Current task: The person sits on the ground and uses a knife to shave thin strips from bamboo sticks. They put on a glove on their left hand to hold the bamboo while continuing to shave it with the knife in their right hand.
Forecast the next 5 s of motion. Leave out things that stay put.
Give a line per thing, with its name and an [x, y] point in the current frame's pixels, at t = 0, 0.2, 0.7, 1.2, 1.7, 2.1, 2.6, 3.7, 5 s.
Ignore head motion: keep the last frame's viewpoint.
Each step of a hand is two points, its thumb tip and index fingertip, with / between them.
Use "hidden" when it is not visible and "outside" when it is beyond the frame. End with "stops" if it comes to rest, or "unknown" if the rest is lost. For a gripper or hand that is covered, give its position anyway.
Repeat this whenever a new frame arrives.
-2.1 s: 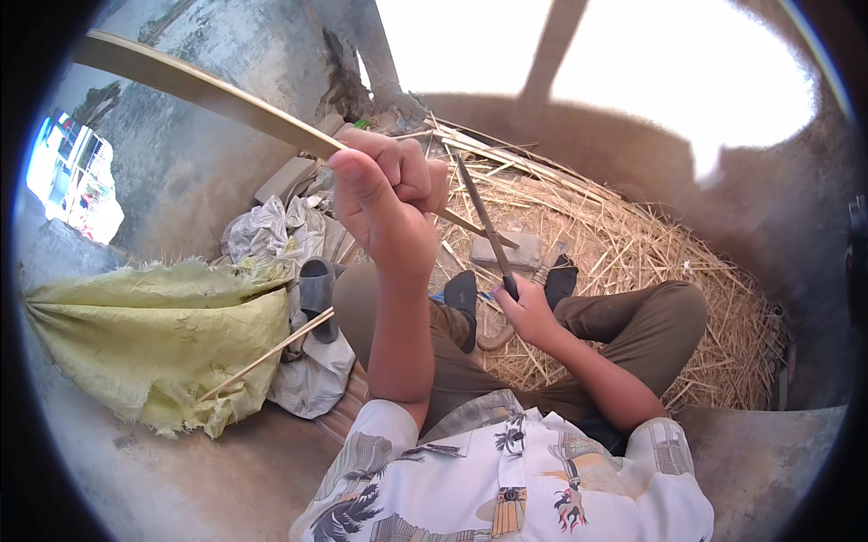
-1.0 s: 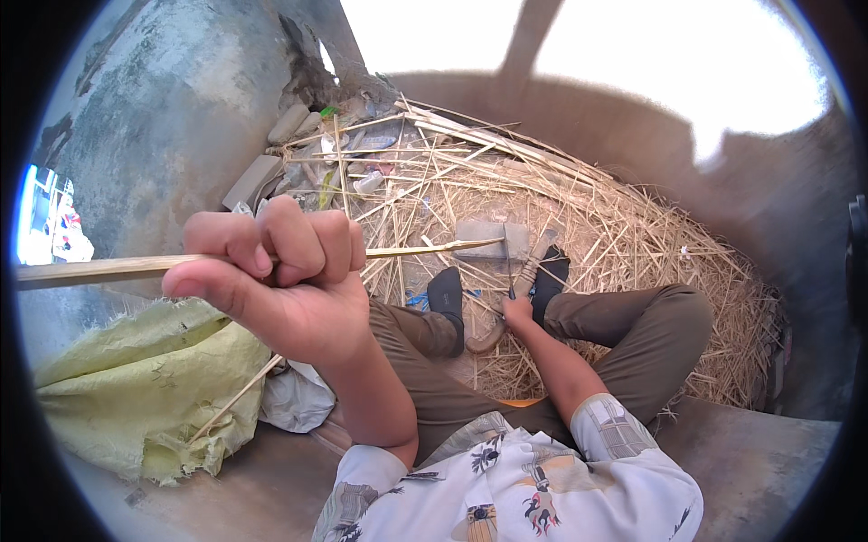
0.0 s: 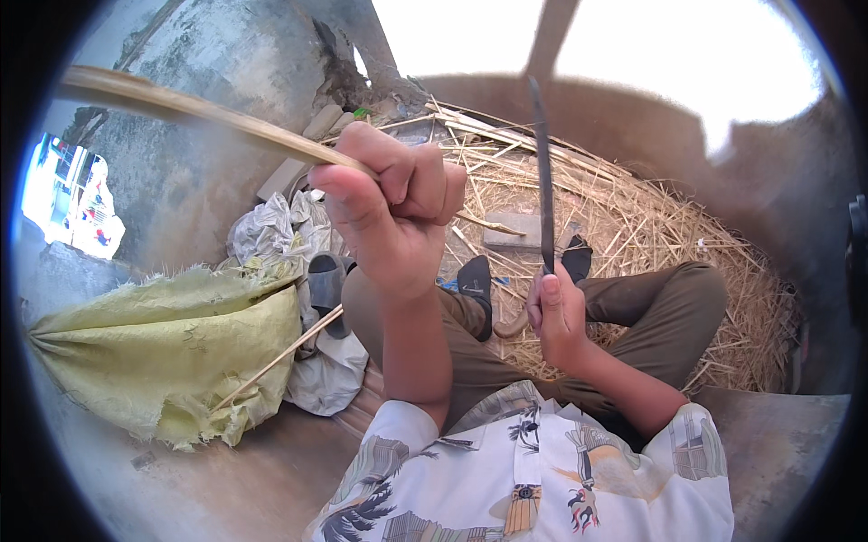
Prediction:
long bamboo strip: [319, 152] [303, 143] [297, 151] [292, 156] [280, 157] [281, 157] [288, 155] [278, 167] [286, 154]
black knife: [545, 203] [527, 255] [522, 232] [527, 215] [525, 206] [535, 245] [525, 271] [563, 205] [542, 269]
left hand: [297, 187]/[386, 188] [298, 189]/[385, 190] [290, 185]/[376, 188] [285, 187]/[368, 184] [276, 182]/[358, 180] [279, 184]/[361, 180] [287, 180]/[366, 180] [272, 190]/[349, 182] [292, 178]/[367, 179]
right hand: [545, 279]/[537, 303] [542, 287]/[539, 321] [543, 277]/[538, 311] [553, 270]/[542, 312] [554, 264]/[545, 306] [544, 268]/[544, 303] [538, 273]/[541, 313] [542, 271]/[556, 306] [529, 305]/[549, 319]

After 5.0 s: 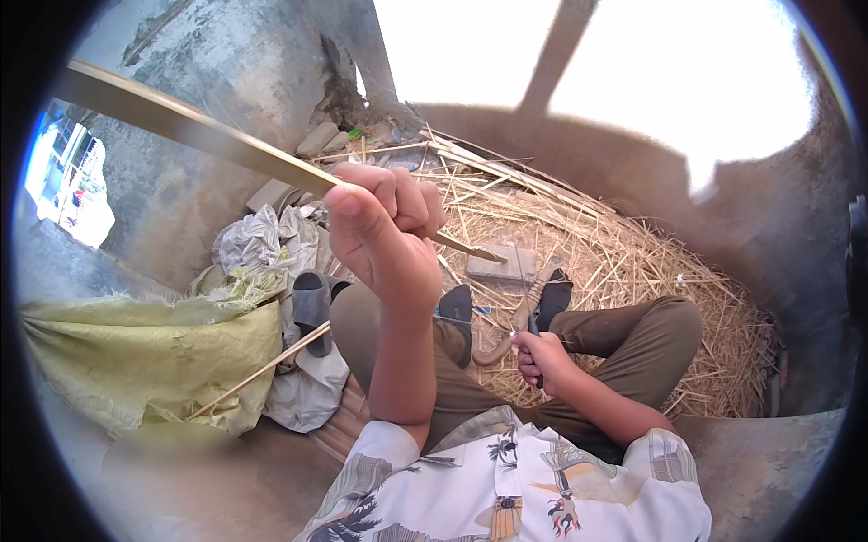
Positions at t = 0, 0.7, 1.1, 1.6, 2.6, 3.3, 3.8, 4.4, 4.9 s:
long bamboo strip: [311, 179] [326, 187] [323, 194] [315, 201] [338, 199] [330, 190] [349, 181] [338, 195] [350, 186]
black knife: [526, 301] [552, 242] [487, 267] [495, 267] [494, 263] [506, 279] [509, 274] [567, 288] [495, 291]
left hand: [319, 204]/[382, 210] [321, 221]/[394, 233] [300, 227]/[387, 239] [296, 222]/[374, 237] [315, 223]/[391, 233] [306, 215]/[394, 224] [325, 210]/[414, 219] [300, 227]/[405, 233] [330, 221]/[424, 235]
right hand: [512, 335]/[530, 349] [522, 312]/[540, 334] [492, 344]/[513, 354] [495, 337]/[510, 352] [496, 334]/[505, 351] [497, 343]/[524, 363] [505, 342]/[532, 359] [504, 338]/[520, 356] [492, 332]/[501, 345]

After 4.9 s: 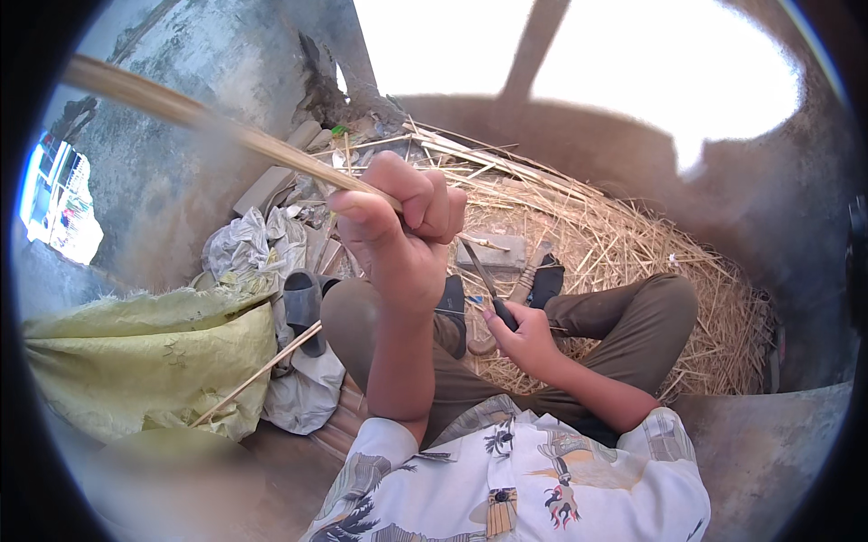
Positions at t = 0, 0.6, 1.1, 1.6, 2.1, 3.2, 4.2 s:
long bamboo strip: [328, 173] [322, 166] [327, 173] [320, 173] [328, 167] [307, 168] [297, 165]
black knife: [486, 278] [552, 242] [486, 256] [484, 256] [481, 260] [661, 239] [519, 276]
left hand: [309, 209]/[407, 220] [301, 200]/[396, 213] [306, 200]/[400, 207] [299, 203]/[388, 206] [311, 202]/[403, 209] [274, 207]/[379, 203] [272, 195]/[372, 202]
right hand: [485, 320]/[495, 332] [573, 284]/[579, 292] [497, 316]/[512, 333] [494, 310]/[508, 328] [494, 313]/[507, 325] [559, 287]/[569, 313] [510, 312]/[520, 320]

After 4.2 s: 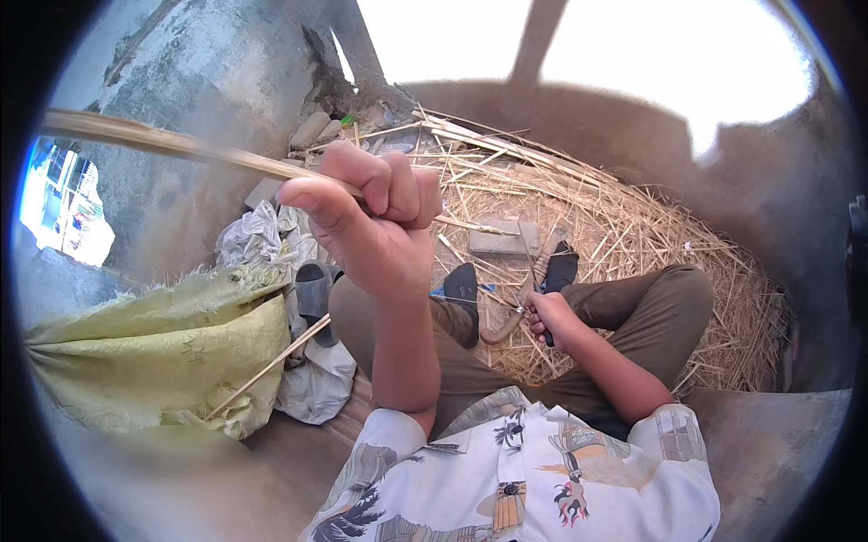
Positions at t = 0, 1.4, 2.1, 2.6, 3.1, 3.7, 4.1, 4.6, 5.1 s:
long bamboo strip: [286, 171] [262, 174] [256, 176] [257, 163] [324, 163] [229, 265] [280, 225] [230, 261] [364, 271]
black knife: [530, 266] [618, 286] [596, 187] [509, 238] [507, 283] [493, 244] [485, 225] [497, 248] [486, 223]
left hand: [261, 204]/[367, 202] [246, 205]/[336, 203] [246, 204]/[340, 201] [261, 184]/[337, 190] [289, 213]/[394, 219] [204, 290]/[300, 271] [258, 250]/[356, 238] [202, 293]/[299, 271] [165, 352]/[250, 329]
right hand: [522, 303]/[532, 310] [519, 302]/[532, 323] [548, 290]/[563, 314] [524, 306]/[551, 318] [511, 319]/[529, 331] [506, 301]/[518, 313] [503, 283]/[511, 295] [496, 289]/[503, 304] [494, 295]/[507, 314]

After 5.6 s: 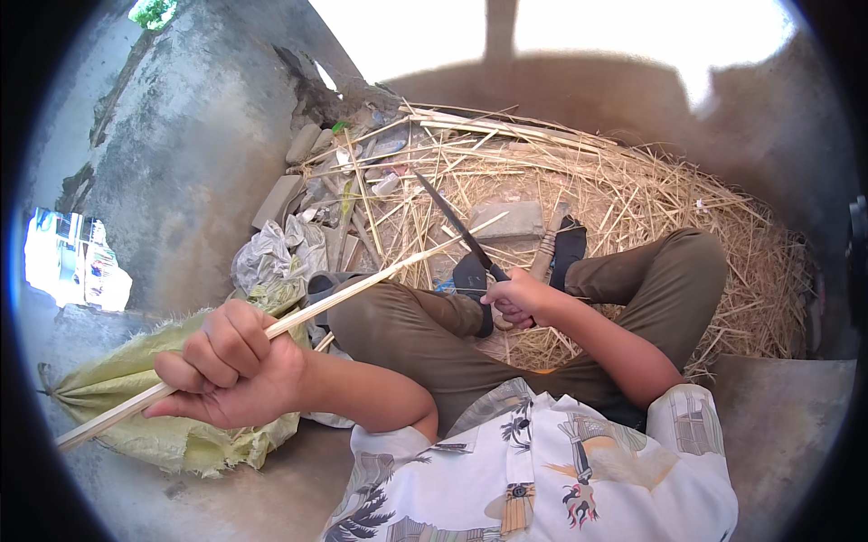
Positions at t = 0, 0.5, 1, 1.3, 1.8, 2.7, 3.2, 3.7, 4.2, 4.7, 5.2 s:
long bamboo strip: [301, 317] [310, 344] [322, 346] [335, 340] [364, 339] [224, 292] [213, 276] [208, 280] [210, 281] [210, 293] [209, 294]
black knife: [464, 233] [485, 233] [499, 211] [489, 201] [539, 181] [567, 181] [461, 218] [497, 191] [465, 232] [465, 254] [454, 242]
left hand: [149, 408]/[202, 384] [156, 465]/[195, 448] [160, 459]/[191, 448] [177, 473]/[202, 464] [187, 481]/[207, 474] [222, 312]/[303, 281] [211, 297]/[286, 268] [207, 302]/[283, 273] [212, 305]/[289, 277] [210, 313]/[289, 285] [209, 314]/[288, 285]
right hand: [488, 298]/[500, 307] [501, 277]/[509, 286] [529, 259]/[537, 262] [519, 255]/[529, 259] [548, 229]/[553, 239] [515, 275]/[521, 288] [485, 283]/[495, 295] [508, 254]/[521, 269] [493, 299]/[517, 313] [482, 304]/[512, 321] [480, 304]/[496, 316]

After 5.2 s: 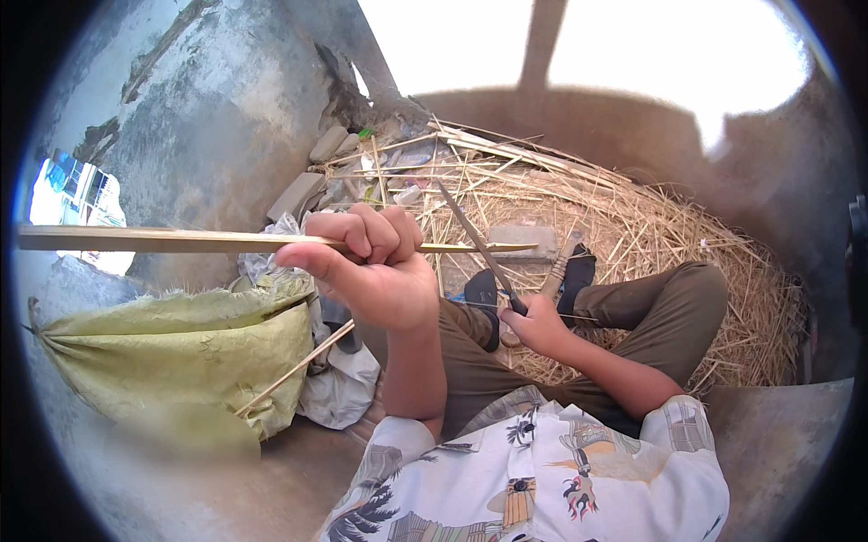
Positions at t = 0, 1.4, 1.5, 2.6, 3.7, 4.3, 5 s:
long bamboo strip: [271, 243] [248, 252] [249, 252] [278, 247] [272, 251] [243, 244] [251, 248]
black knife: [483, 251] [486, 258] [494, 247] [516, 272] [490, 239] [563, 205] [511, 272]
left hand: [270, 261]/[353, 250] [248, 272]/[333, 262] unknown
right hand: [501, 312]/[514, 325] [501, 328]/[531, 336] [503, 327]/[533, 336] [499, 317]/[518, 330] [501, 305]/[513, 317] [544, 255]/[551, 270] [513, 305]/[519, 320]

